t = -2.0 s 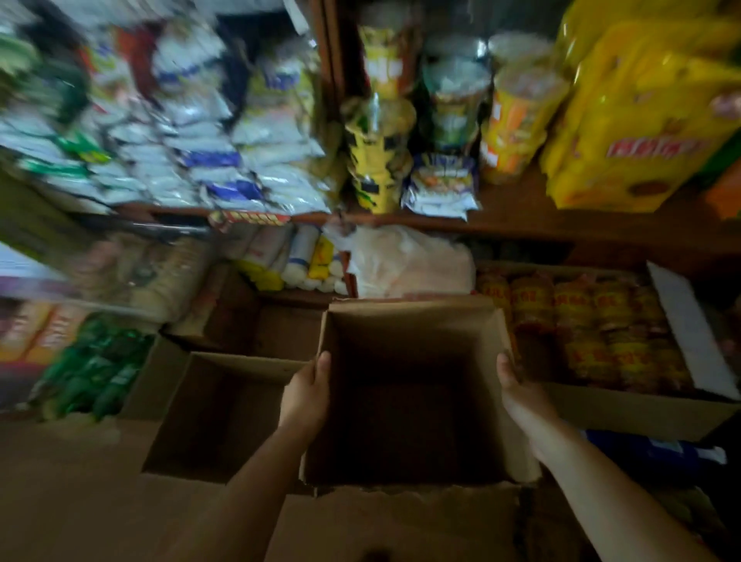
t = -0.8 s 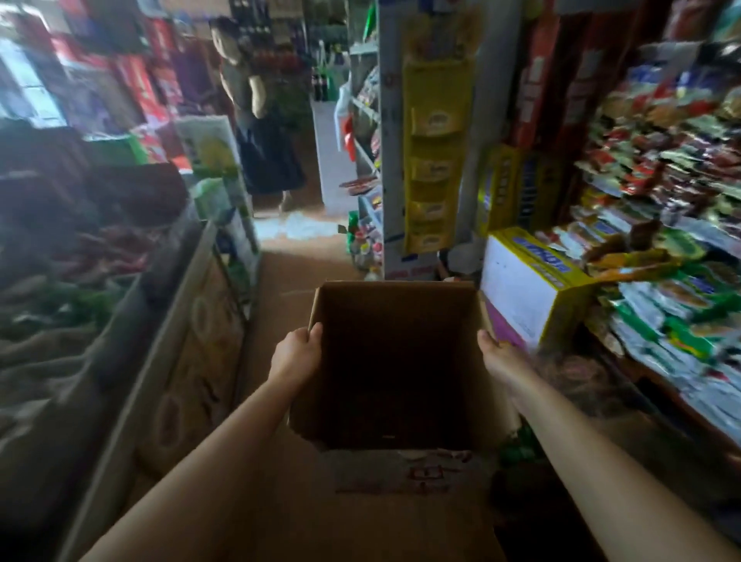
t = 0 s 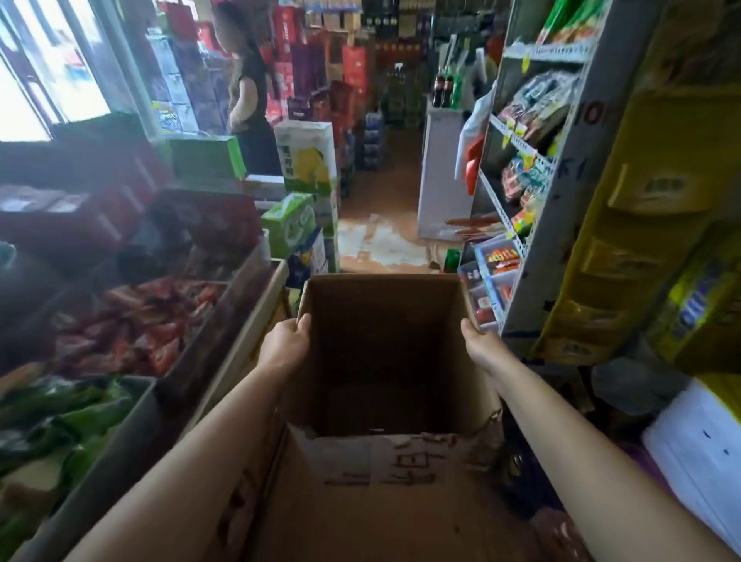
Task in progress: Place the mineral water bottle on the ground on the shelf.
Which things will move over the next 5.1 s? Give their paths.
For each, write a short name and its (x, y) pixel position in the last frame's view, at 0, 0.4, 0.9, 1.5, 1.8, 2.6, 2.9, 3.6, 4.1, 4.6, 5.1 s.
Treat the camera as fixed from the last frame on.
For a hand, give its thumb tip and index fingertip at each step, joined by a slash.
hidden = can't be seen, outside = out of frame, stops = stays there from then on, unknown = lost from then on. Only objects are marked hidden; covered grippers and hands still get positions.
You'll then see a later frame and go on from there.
tall white cardboard box with red writing: (391, 377) (377, 265) (378, 197) (378, 159) (381, 140) (383, 119) (384, 112) (385, 107) (376, 108) (367, 125) (365, 143)
left hand: (307, 314)/(311, 336) (326, 219)/(325, 238) (344, 163)/(343, 177) (354, 132)/(353, 142) (359, 114)/(359, 124) (367, 100)/(366, 108) (370, 95)/(369, 101) (370, 96)/(371, 102) (363, 101)/(365, 105) (358, 126)/(361, 128) (359, 144)/(362, 145)
right hand: (461, 316)/(477, 339) (427, 222)/(443, 240) (413, 165)/(422, 182) (403, 134)/(410, 146) (403, 118)/(410, 129) (399, 100)/(403, 109) (399, 95)/(403, 103) (395, 94)/(399, 101) (383, 101)/(387, 108) (369, 123)/(373, 127) (364, 141)/(367, 145)

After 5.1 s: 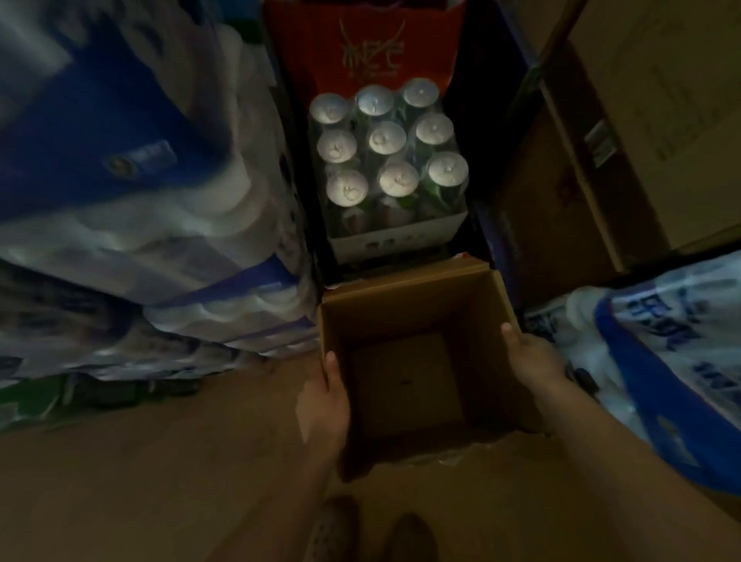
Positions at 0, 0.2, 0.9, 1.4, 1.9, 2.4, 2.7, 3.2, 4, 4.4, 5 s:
tall white cardboard box with red writing: (423, 365) (419, 346) (414, 336) hidden hidden hidden hidden hidden hidden hidden hidden
left hand: (329, 352)/(346, 374) (333, 333)/(340, 336) (313, 331)/(327, 340) unknown
right hand: (508, 322)/(507, 349) (494, 301)/(495, 321) (478, 270)/(483, 278) unknown

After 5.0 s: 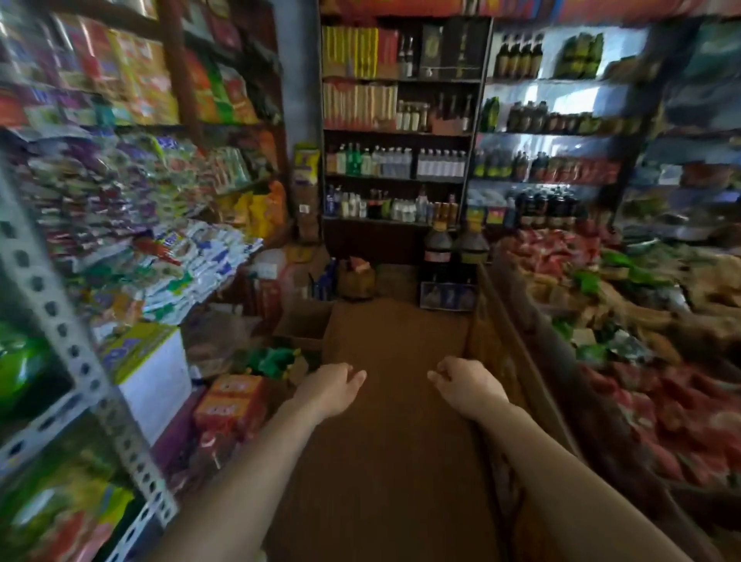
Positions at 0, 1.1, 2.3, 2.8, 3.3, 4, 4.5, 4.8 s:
wide brown cardboard box with black writing: (303, 326) (303, 326) (303, 326) (309, 325) (310, 308) (297, 256) (319, 255) (351, 269)
left hand: (365, 368)/(352, 366) (316, 241)/(313, 251) (297, 319)/(291, 334) (294, 338)/(295, 346) (294, 320)/(294, 328) (288, 263)/(286, 273) (341, 258)/(344, 273) (400, 268)/(406, 285)
right hand: (428, 367)/(437, 363) (343, 234)/(345, 235) (309, 295)/(310, 295) (311, 306)/(315, 309) (311, 289)/(314, 292) (291, 234)/(293, 239) (292, 228)/(285, 234) (307, 241)/(296, 249)

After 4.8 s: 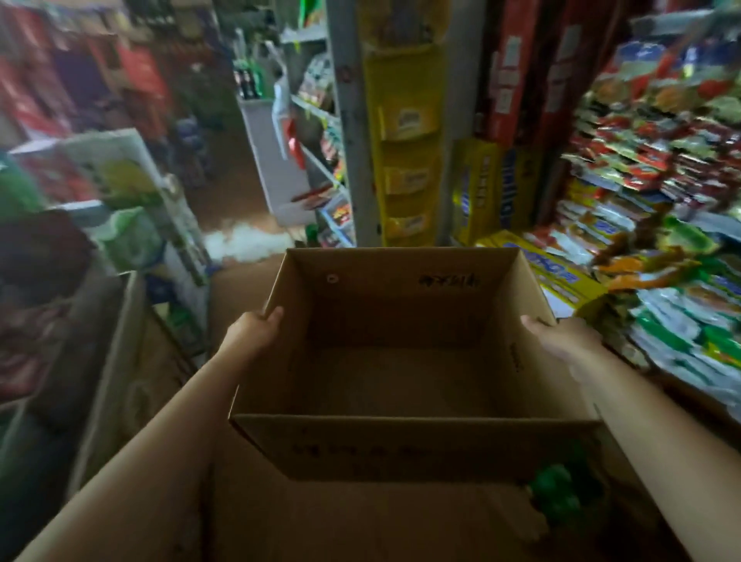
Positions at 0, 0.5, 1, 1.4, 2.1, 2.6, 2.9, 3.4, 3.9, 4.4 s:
wide brown cardboard box with black writing: (409, 362) (283, 286) (237, 223) (226, 191) (221, 148) (219, 134) (213, 130) (197, 126) (199, 119) (204, 112)
left hand: (279, 306)/(271, 323) (159, 255)/(155, 273) (137, 195)/(138, 212) (148, 161)/(147, 176) (167, 126)/(166, 138) (176, 116)/(175, 125) (171, 112)/(171, 121) (159, 109)/(159, 118) (166, 103)/(166, 110) (175, 97)/(175, 103)
right hand: (521, 314)/(548, 332) (351, 219)/(376, 230) (282, 171)/(305, 180) (263, 146)/(283, 153) (246, 113)/(262, 120) (240, 102)/(252, 107) (231, 100)/(243, 105) (215, 99)/(224, 105) (214, 96)/(223, 101) (218, 91)/(224, 97)

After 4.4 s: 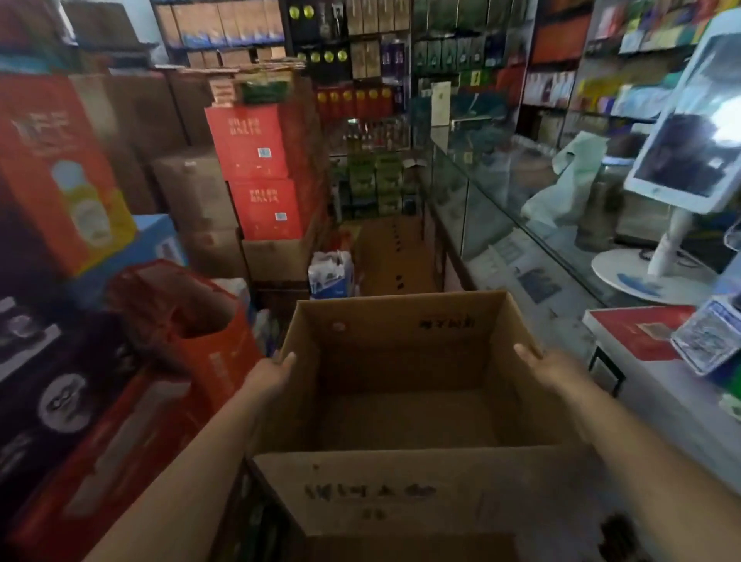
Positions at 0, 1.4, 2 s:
wide brown cardboard box with black writing: (411, 411) (408, 272) (406, 313)
left hand: (292, 351)/(285, 366) (367, 267)/(368, 273) (370, 307)/(368, 313)
right hand: (516, 342)/(534, 359) (445, 261)/(449, 270) (437, 305)/(440, 314)

